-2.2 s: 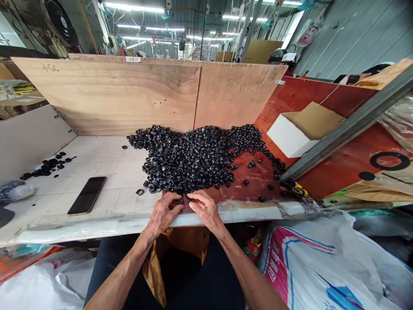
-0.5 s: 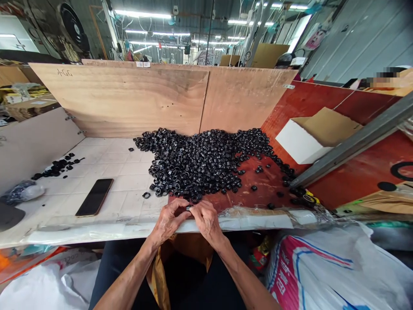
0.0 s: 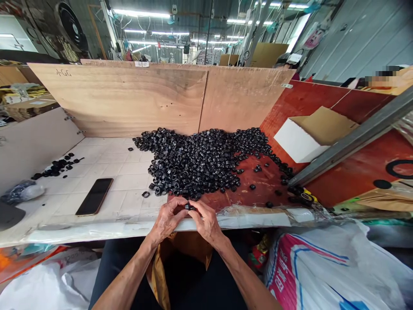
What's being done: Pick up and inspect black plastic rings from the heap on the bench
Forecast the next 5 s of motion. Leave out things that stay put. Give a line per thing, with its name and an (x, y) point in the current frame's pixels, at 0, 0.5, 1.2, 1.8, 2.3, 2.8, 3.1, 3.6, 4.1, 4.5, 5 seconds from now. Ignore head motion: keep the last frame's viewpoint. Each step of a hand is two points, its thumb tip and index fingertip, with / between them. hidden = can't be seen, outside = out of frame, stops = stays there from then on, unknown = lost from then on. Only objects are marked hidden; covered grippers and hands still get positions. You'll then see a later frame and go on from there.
black plastic ring: (187, 206) (187, 207) (192, 209) (192, 210) (186, 206) (185, 205) (183, 213) (190, 225) (186, 212) (185, 204) (185, 203)

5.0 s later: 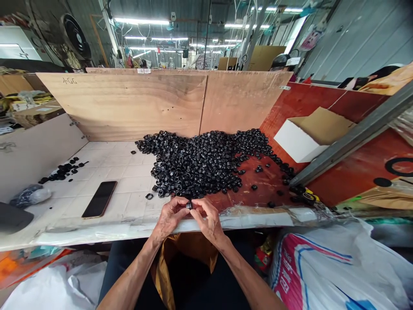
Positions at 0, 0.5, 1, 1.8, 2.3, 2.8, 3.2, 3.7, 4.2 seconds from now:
black plastic ring: (189, 205) (193, 226) hidden hidden hidden hidden hidden hidden hidden
black plastic ring: hidden hidden (198, 193) (195, 200) (198, 203) (198, 205) (197, 206) (197, 206) (196, 231)
left hand: (228, 210)/(226, 206) (231, 237)/(233, 232) (235, 201)/(233, 197) (232, 210)/(232, 203) (235, 211)/(235, 205) (235, 212)/(238, 209) (235, 211)/(235, 206) (235, 211)/(235, 205) (228, 242)/(237, 241)
right hand: (232, 210)/(231, 210) (235, 236)/(234, 235) (243, 202)/(238, 194) (238, 207)/(235, 203) (240, 209)/(235, 205) (237, 206)/(233, 211) (239, 208)/(235, 212) (239, 211)/(239, 215) (234, 233)/(237, 248)

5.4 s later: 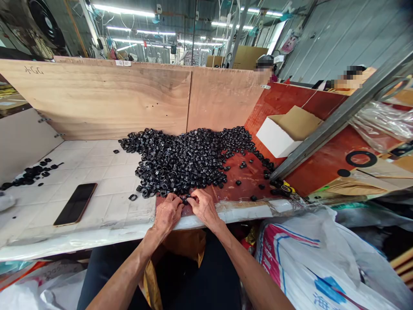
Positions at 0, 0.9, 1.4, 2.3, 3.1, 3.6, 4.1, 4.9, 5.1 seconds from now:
black plastic ring: (185, 201) (183, 205) (185, 205) (179, 230) (181, 241) (179, 243) (178, 265) hidden hidden
left hand: (220, 204)/(221, 205) (222, 208)/(222, 202) (222, 208)/(224, 203) (219, 233)/(220, 228) (221, 248)/(222, 240) (217, 252)/(219, 245) (214, 277)/(224, 277) (215, 199)/(217, 201) (215, 205)/(216, 208)
right hand: (230, 199)/(230, 200) (226, 204)/(224, 200) (226, 206)/(222, 202) (226, 230)/(222, 229) (226, 246)/(220, 242) (222, 249)/(222, 253) (220, 270)/(221, 274) (226, 205)/(223, 204) (226, 206)/(224, 203)

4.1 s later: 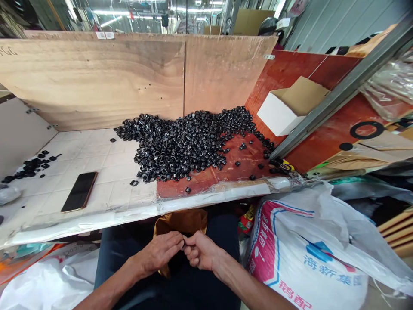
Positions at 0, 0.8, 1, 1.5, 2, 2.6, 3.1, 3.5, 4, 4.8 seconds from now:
left hand: (217, 249)/(226, 249) (215, 182)/(217, 184) (214, 188)/(216, 191) (215, 192)/(215, 186) (217, 192)/(215, 187) (215, 190)/(217, 184) (216, 192)/(218, 188) (216, 193)/(218, 189) (214, 191)/(215, 187) (217, 189)/(218, 184)
right hand: (223, 244)/(224, 246) (225, 187)/(222, 186) (226, 188)/(223, 185) (222, 189)/(219, 187) (221, 192)/(223, 188) (221, 190)/(219, 185) (219, 189)/(218, 183) (221, 188)/(219, 194) (218, 192)/(218, 193) (229, 187)/(224, 182)

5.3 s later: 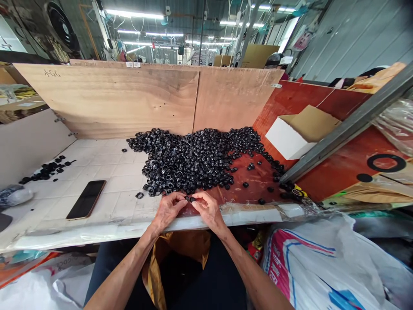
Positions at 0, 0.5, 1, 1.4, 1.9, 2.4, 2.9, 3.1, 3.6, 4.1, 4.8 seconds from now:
black plastic ring: (192, 199) (189, 202) (189, 204) (187, 203) (187, 202) (186, 202) (186, 205) (186, 215) hidden hidden hidden
left hand: (225, 202)/(224, 205) (228, 206)/(228, 202) (227, 208)/(229, 202) (227, 207)/(227, 203) (226, 206)/(227, 201) (227, 206)/(226, 200) (227, 207)/(227, 204) (228, 218)/(228, 216) (217, 200)/(220, 193) (218, 198)/(217, 201) (222, 201)/(223, 196)
right hand: (233, 203)/(231, 199) (231, 205)/(227, 202) (231, 202)/(228, 199) (231, 200)/(229, 210) (230, 200)/(230, 210) (231, 202)/(228, 208) (231, 208)/(228, 203) (230, 218)/(227, 218) (229, 197)/(226, 192) (228, 200)/(224, 195) (226, 199)/(224, 194)

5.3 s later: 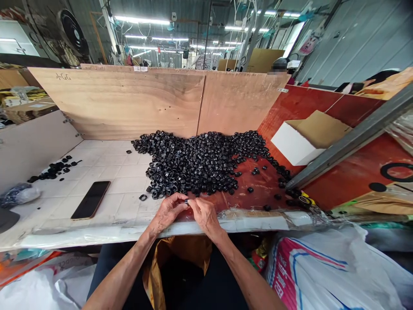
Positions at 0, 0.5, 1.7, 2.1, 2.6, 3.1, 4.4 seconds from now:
black plastic ring: (187, 201) (187, 200) (186, 202) (187, 207) (183, 225) hidden hidden
left hand: (228, 206)/(228, 201) (228, 204)/(228, 201) (226, 203)/(226, 200) (229, 211)/(229, 208) (225, 233)/(227, 226) (217, 204)/(217, 197) (218, 202)/(220, 195)
right hand: (230, 201)/(229, 210) (231, 204)/(227, 202) (229, 202)/(228, 207) (230, 213)/(228, 209) (228, 228)/(228, 231) (238, 203)/(237, 199) (231, 200)/(232, 199)

